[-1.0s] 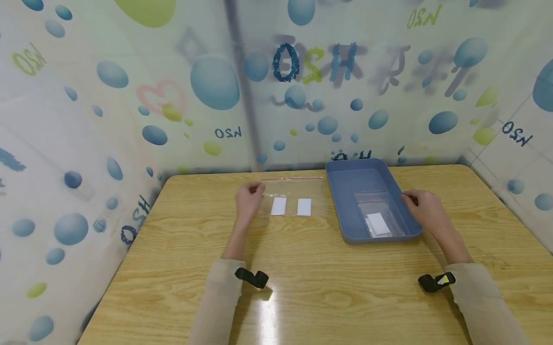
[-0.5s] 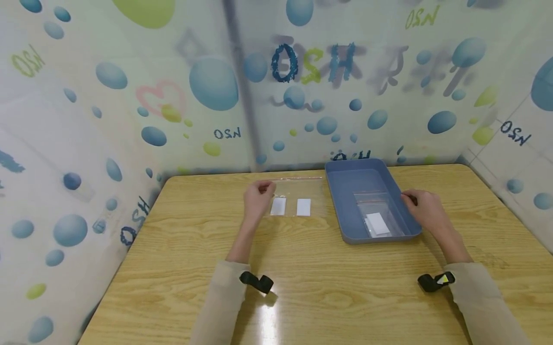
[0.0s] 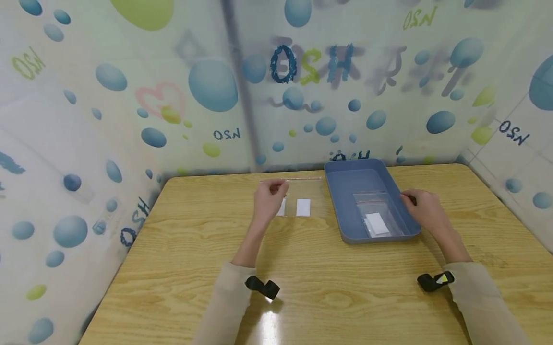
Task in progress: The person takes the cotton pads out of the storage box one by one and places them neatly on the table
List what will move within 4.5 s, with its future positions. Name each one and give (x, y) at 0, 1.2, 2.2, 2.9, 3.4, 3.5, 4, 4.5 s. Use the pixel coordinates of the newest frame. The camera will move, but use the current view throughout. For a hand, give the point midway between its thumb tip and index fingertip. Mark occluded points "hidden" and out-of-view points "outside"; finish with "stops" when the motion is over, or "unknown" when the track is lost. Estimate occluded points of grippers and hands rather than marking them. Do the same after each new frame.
left hand: (282, 183) (317, 187) (342, 194) (356, 201) (356, 202) (355, 203) (361, 206) (370, 211)

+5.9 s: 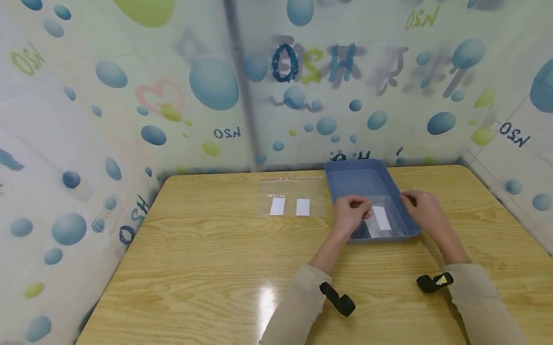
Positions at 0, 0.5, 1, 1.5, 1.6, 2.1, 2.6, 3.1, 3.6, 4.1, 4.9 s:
cotton pad in clear zip bag: (380, 215) (378, 214) (372, 213) (362, 210) (359, 209) (346, 207) (336, 205) (324, 203) (306, 198) (296, 198) (277, 199)
left hand: (367, 203) (365, 202) (359, 200) (349, 196) (347, 195) (332, 193) (321, 191) (310, 187) (297, 184) (285, 182) (264, 185)

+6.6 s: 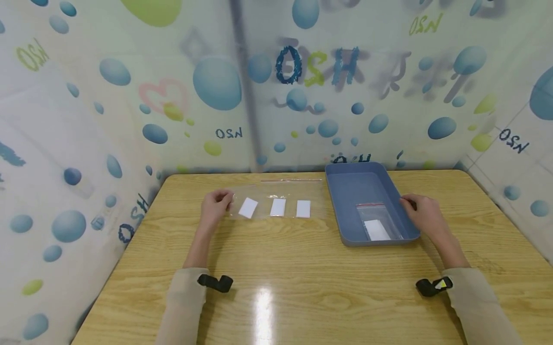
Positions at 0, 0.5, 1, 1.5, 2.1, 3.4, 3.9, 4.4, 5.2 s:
left hand: (227, 194) (219, 197) (219, 195) (220, 196) (220, 197) (226, 188) (239, 188) (249, 186) (271, 184)

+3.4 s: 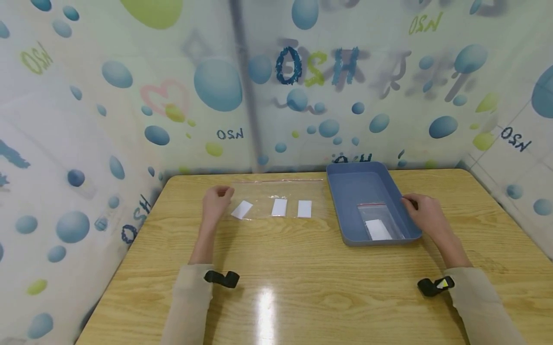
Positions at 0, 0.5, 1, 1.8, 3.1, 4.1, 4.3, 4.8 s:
left hand: (227, 189) (240, 188) (250, 187) (272, 184) (311, 182) (343, 194) (349, 198) (357, 205)

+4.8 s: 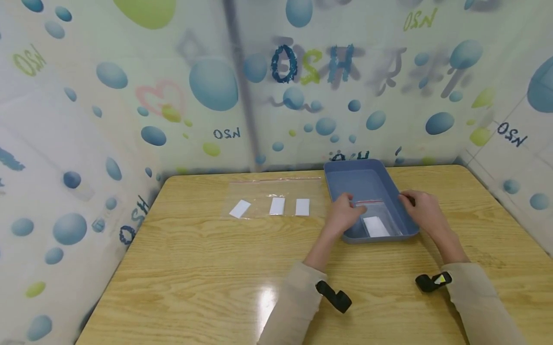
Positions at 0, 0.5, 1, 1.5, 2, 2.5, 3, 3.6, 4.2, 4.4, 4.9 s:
cotton pad in clear zip bag: (375, 220) (375, 220) (379, 220) (381, 220) (380, 219) (381, 219) (381, 217) (374, 214) (361, 210) (355, 209) (337, 206)
left hand: (354, 202) (351, 206) (362, 214) (367, 213) (368, 209) (369, 207) (368, 204) (361, 200) (347, 198) (342, 197) (325, 194)

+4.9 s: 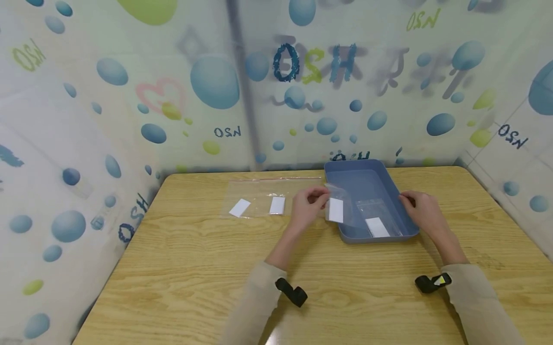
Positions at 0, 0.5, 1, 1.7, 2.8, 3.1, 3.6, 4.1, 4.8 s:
cotton pad in clear zip bag: (338, 206) (315, 204) (302, 202) (277, 201) (240, 198) (230, 199) (216, 201) (209, 203) (209, 202)
left hand: (326, 194) (303, 191) (291, 190) (265, 189) (226, 186) (216, 187) (202, 191) (193, 195) (192, 194)

